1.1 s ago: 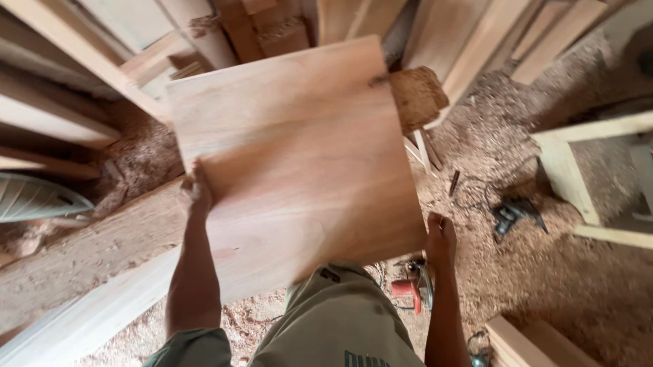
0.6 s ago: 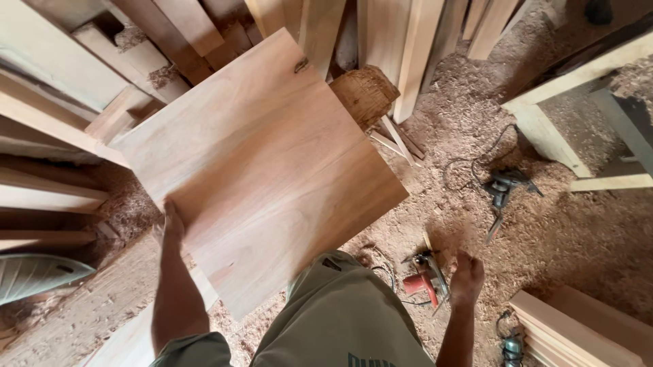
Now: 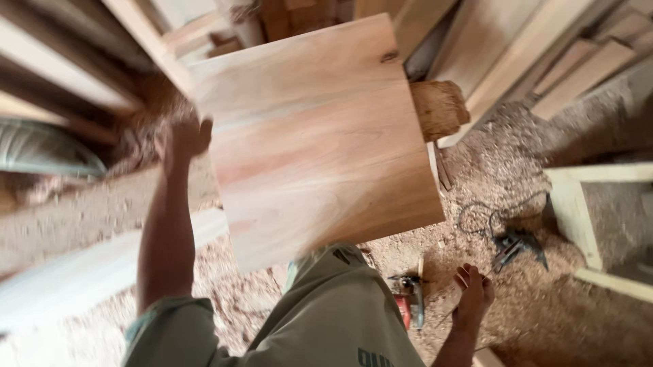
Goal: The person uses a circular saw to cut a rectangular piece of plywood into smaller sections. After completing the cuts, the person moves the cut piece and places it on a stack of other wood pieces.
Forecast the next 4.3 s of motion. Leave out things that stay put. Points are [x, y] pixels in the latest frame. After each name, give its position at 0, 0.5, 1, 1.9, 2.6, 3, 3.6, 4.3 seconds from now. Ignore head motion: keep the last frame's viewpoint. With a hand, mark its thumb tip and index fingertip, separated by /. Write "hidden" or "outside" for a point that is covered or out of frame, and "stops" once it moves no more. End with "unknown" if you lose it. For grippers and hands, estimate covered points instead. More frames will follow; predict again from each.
square wooden panel: [316, 143] [318, 138] [322, 144] [307, 130] [307, 130] [307, 130] hidden hidden
metal try square with orange handle: hidden hidden [501, 230] [483, 313] [569, 250] [628, 235] outside outside
left hand: [210, 117]/[202, 123] [254, 188]/[253, 188] [257, 258]/[237, 249] [362, 248]/[359, 244] [422, 213]/[417, 208] [416, 207]/[412, 200] [517, 208]/[505, 199] [542, 178]/[522, 173]
right hand: [475, 269]/[470, 269] [465, 266]/[462, 267] [477, 246]/[479, 250] [464, 324]/[474, 318] [491, 274]/[497, 271] [513, 261]/[517, 262] [604, 266]/[594, 273] [636, 240]/[639, 249]

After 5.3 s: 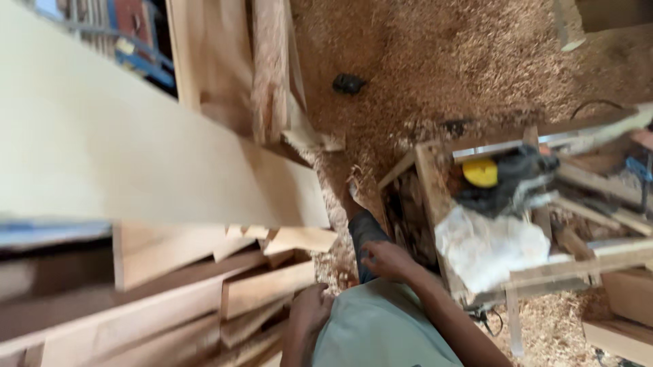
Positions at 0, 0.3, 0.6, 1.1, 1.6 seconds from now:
left hand: [330, 293]/[325, 284] [325, 192]/[320, 186] [326, 121]/[320, 116] [324, 42]/[319, 40] outside
right hand: [365, 261]/[365, 249] [363, 182]/[364, 174] [389, 119]/[394, 112] [395, 51]/[401, 50] outside

